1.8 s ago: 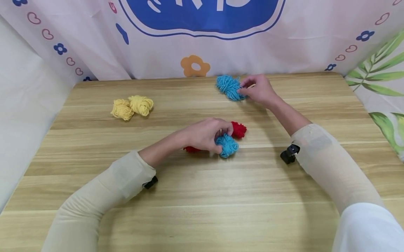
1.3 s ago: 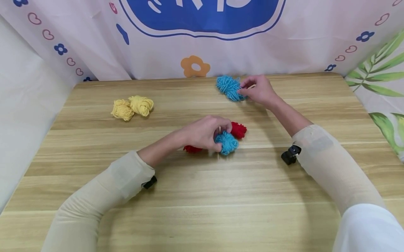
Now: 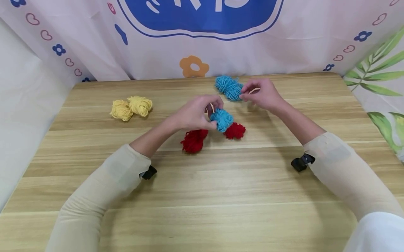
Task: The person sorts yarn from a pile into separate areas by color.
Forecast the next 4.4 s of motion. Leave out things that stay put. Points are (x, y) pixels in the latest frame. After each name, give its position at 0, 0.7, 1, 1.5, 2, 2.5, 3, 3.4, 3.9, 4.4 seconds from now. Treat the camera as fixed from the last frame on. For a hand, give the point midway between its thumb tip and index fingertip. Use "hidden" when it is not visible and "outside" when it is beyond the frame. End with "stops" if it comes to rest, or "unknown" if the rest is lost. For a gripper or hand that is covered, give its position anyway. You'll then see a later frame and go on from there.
small blue yarn ball: (222, 120) (216, 108) (215, 106) (213, 103) (213, 101) (214, 100) (215, 98) (217, 95) stops
left hand: (213, 118) (207, 107) (207, 105) (206, 103) (206, 101) (207, 99) (207, 96) (209, 94) stops
right hand: (235, 95) (238, 103) (238, 107) (239, 110) (239, 113) (239, 116) (238, 116) (238, 117) (235, 123) (232, 127)

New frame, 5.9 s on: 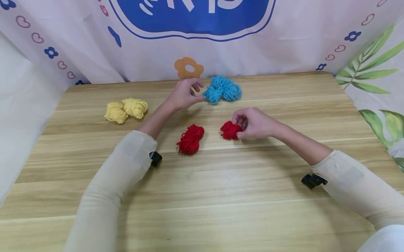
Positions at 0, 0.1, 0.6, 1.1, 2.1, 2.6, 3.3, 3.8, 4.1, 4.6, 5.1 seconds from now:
small red yarn ball: (231, 130) (231, 130) (231, 131) (233, 129) (246, 118) (257, 111) (270, 106) (276, 104) (277, 102) (281, 100) (285, 100)
large red yarn bundle: (191, 139) (191, 139) (191, 139) (191, 139) (191, 139) (190, 140) (190, 139) (190, 138) (192, 136) (199, 131) (208, 124)
left hand: (198, 93) (197, 94) (192, 101) (191, 109) (193, 127) (195, 131) (194, 134) (195, 133) (196, 131) (201, 124) (208, 118)
right hand: (231, 131) (231, 131) (231, 131) (232, 128) (245, 118) (256, 111) (269, 106) (274, 103) (276, 102) (280, 99) (285, 98)

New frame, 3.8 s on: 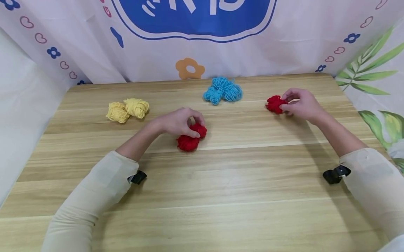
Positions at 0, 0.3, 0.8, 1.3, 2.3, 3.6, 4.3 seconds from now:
small red yarn ball: (276, 104) (278, 103) (281, 101) (285, 100) (287, 102) stops
large red yarn bundle: (191, 138) (193, 136) (200, 131) (209, 124) (232, 119) (257, 118) (264, 115)
left hand: (196, 133) (197, 131) (202, 124) (209, 118) (230, 110) (256, 109) (263, 105)
right hand: (275, 104) (276, 102) (280, 100) (285, 99) (288, 101) (290, 101) (293, 104)

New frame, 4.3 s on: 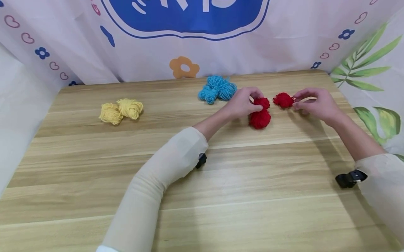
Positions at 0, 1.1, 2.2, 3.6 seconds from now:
large red yarn bundle: (260, 113) (265, 111) (271, 107) (274, 106)
left hand: (258, 104) (259, 101) (261, 98) (243, 109)
right hand: (288, 102) (291, 110) (290, 116) (280, 113)

